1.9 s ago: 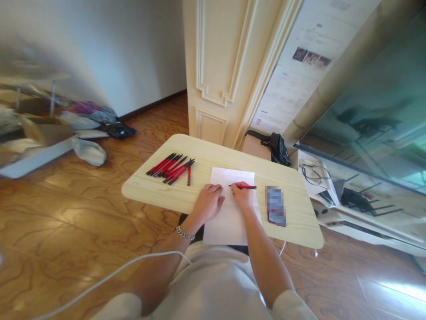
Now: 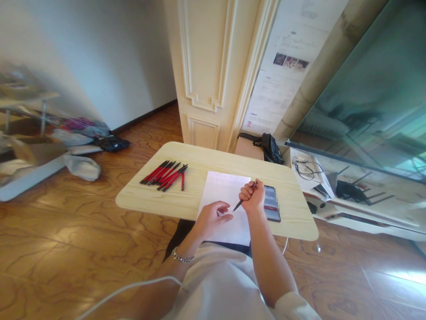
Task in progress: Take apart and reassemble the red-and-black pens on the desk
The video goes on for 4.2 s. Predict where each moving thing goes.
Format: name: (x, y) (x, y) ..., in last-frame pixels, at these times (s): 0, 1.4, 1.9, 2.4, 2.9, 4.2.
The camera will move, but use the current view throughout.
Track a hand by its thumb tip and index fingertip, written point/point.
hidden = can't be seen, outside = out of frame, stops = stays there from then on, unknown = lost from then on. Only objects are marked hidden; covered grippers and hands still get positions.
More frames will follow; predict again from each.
red-and-black pen: (246, 196) (244, 183) (260, 176) stops
white paper sheet: (226, 207) (226, 207) (227, 203) (228, 199) (224, 205) (224, 205)
left hand: (233, 217)/(231, 208) (234, 197)/(236, 191) (225, 200)/(226, 193) (225, 196)/(226, 190) (211, 193)/(213, 189) (187, 185)/(185, 183)
right hand: (257, 178)/(251, 186) (247, 189)/(243, 189) (258, 175)/(261, 176) (258, 177)/(264, 178) (245, 183)/(244, 182) (230, 211)/(229, 204)

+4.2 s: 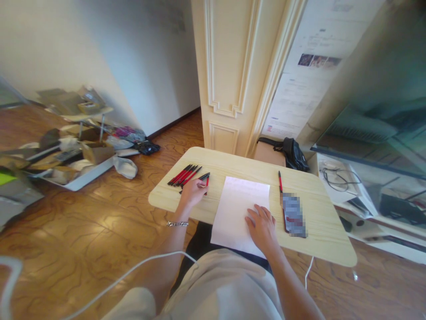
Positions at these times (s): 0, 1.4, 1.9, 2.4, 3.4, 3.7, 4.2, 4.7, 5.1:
red-and-black pen (red barrel): (207, 184) (240, 209) (240, 210) (242, 217) (243, 223) (243, 225) stops
left hand: (208, 188)/(206, 187) (236, 214)/(234, 217) (236, 215)/(233, 218) (244, 209)/(248, 214) (250, 214)/(251, 220) stops
right hand: (250, 218)/(248, 210) (255, 214)/(253, 208) (240, 195)/(248, 197) (248, 196)/(243, 199) (254, 196)/(245, 197) stops

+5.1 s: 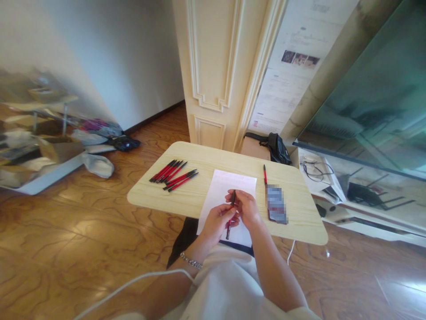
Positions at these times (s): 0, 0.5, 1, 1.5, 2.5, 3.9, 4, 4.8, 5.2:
red-and-black pen (red barrel): (230, 219) (230, 219) (228, 221) (228, 222) (217, 224) (219, 224) (219, 224) (225, 230) (224, 227)
thin ink refill: hidden hidden hidden hidden (221, 201) (223, 201) (223, 201) (240, 189) (235, 196)
left hand: (236, 209)/(237, 211) (235, 209)/(237, 210) (234, 209)/(237, 211) (234, 210)/(237, 210) (223, 209)/(226, 208) (225, 210)/(228, 209) (225, 210)/(228, 208) (232, 214)/(236, 213) (229, 210)/(231, 213)
right hand: (238, 191)/(231, 192) (238, 191)/(231, 193) (237, 192)/(231, 194) (236, 194)/(231, 195) (226, 186)/(229, 186) (233, 193)/(235, 197) (232, 193)/(235, 196) (241, 185)/(240, 190) (236, 191)/(238, 196)

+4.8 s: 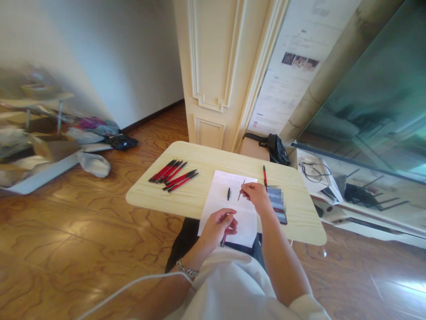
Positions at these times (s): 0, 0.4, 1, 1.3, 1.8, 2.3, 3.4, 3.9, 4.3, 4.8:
red-and-black pen (red barrel): (226, 231) (225, 228) (229, 227) (230, 226) (231, 230) (231, 228) (231, 213) (248, 197) stops
left hand: (233, 215)/(236, 213) (230, 211)/(232, 214) (232, 210)/(234, 218) (234, 210)/(235, 221) (235, 214)/(234, 221) (234, 212)/(235, 222) (234, 206)/(231, 208) (233, 206)/(229, 204) (226, 208)/(224, 206) (221, 210)/(220, 207)
right hand: (242, 186)/(240, 191) (236, 192)/(238, 197) (233, 208)/(228, 208) (234, 211)/(229, 210) (235, 209)/(232, 207) (235, 211)/(232, 207) (237, 207)/(235, 206) (247, 196)/(248, 194) (245, 196)/(245, 198) (247, 196)/(248, 199)

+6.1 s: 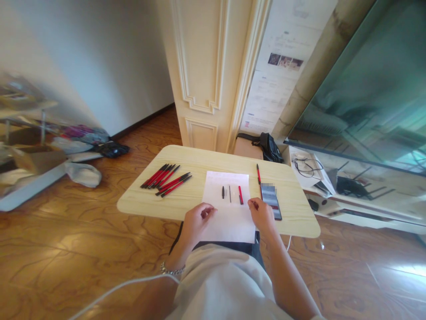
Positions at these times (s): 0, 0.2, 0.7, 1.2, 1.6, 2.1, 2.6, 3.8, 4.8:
red-and-black pen (red barrel): (240, 195) (240, 195) (240, 195) (242, 193) (229, 212) (218, 211) stops
left hand: (216, 211)/(215, 211) (218, 214)/(217, 216) (218, 214)/(218, 217) (222, 213)/(222, 216) (227, 212)/(230, 209) (223, 210)/(226, 212) (221, 209)/(226, 208) (223, 211)/(227, 208) (226, 214)/(229, 211)
right hand: (251, 202)/(248, 203) (249, 196)/(247, 197) (238, 186)/(243, 189) (241, 183)/(242, 187) (235, 200)/(232, 201) (237, 191)/(235, 191) (237, 191)/(236, 192) (233, 195)/(231, 195) (232, 190)/(232, 192)

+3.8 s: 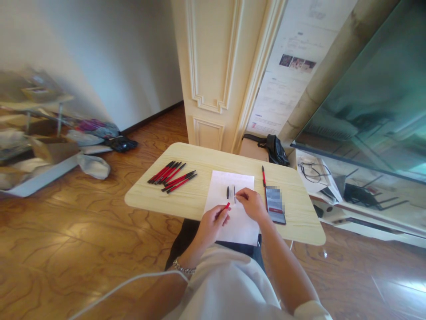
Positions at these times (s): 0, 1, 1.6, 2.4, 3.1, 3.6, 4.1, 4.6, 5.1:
thin ink refill: (235, 195) (234, 194) (238, 189) (234, 199) (231, 197) (229, 196) (234, 198) (234, 198) (230, 202)
right hand: (238, 196)/(236, 196) (237, 191)/(237, 193) (240, 189)/(239, 189) (236, 198)/(235, 197) (234, 192)/(233, 193) (236, 191)/(235, 190) (243, 185)/(241, 184) (242, 186)/(240, 184) (232, 198)/(231, 196)

